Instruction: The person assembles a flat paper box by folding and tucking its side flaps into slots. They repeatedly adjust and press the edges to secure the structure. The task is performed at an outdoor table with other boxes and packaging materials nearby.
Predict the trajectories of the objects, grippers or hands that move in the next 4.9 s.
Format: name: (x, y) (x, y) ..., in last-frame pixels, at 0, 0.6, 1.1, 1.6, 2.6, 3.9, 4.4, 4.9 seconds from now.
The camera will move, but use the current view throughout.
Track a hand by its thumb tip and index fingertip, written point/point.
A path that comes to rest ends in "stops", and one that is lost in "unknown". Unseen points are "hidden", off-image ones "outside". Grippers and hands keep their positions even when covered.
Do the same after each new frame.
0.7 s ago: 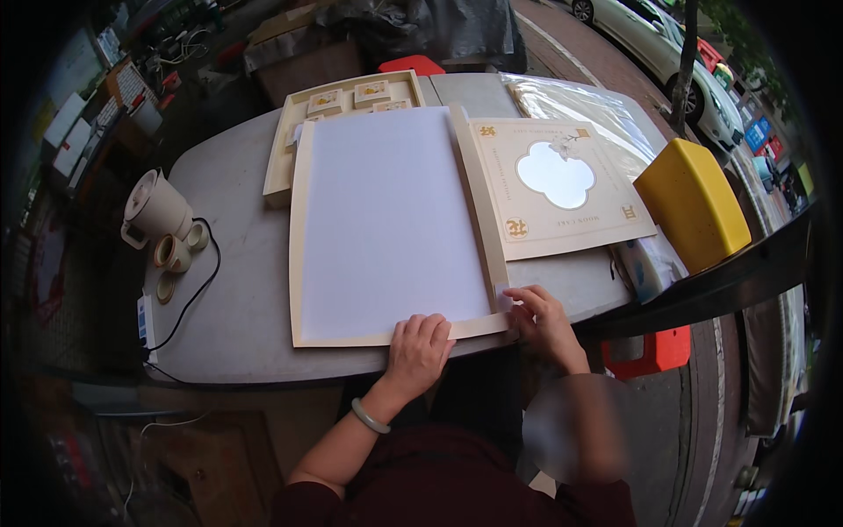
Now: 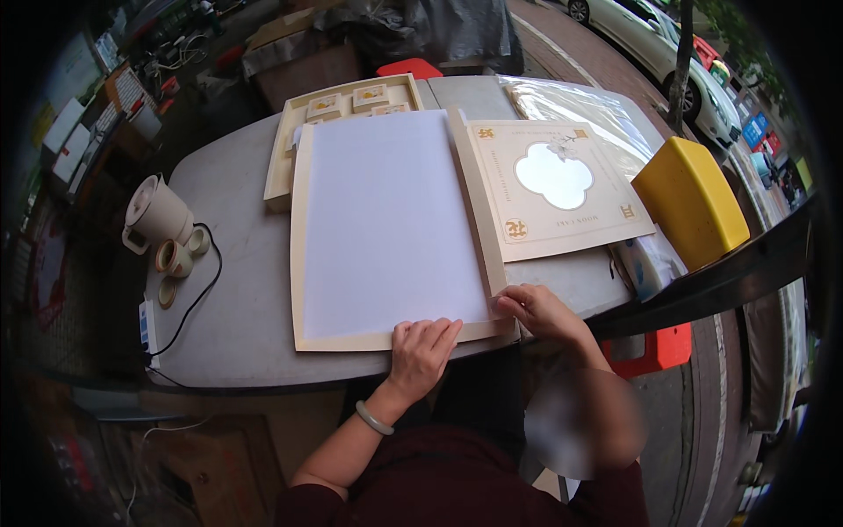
left hand: (450, 344)/(459, 322) (448, 340)/(458, 322) (449, 339)/(457, 321) (448, 337)/(455, 318) (450, 338)/(458, 319) (449, 337)/(458, 319) (461, 336)/(476, 315) (478, 333)/(489, 309)
right hand: (503, 307)/(499, 301) (498, 300)/(493, 305) (502, 301)/(502, 300) (507, 301)/(495, 284) (504, 297)/(495, 289) (506, 312)/(501, 314) stops

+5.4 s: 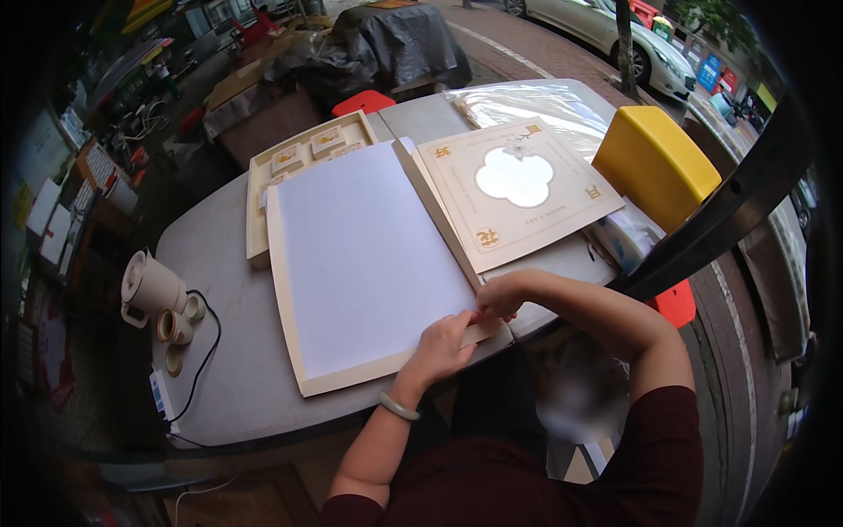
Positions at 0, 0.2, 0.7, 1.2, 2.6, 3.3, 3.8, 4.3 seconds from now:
left hand: (471, 344)/(475, 320) (475, 342)/(476, 320) (477, 341)/(475, 322) (475, 341)/(476, 324) (473, 345)/(470, 334) (310, 387)/(310, 370) (309, 384)/(307, 374) (307, 383)/(308, 381)

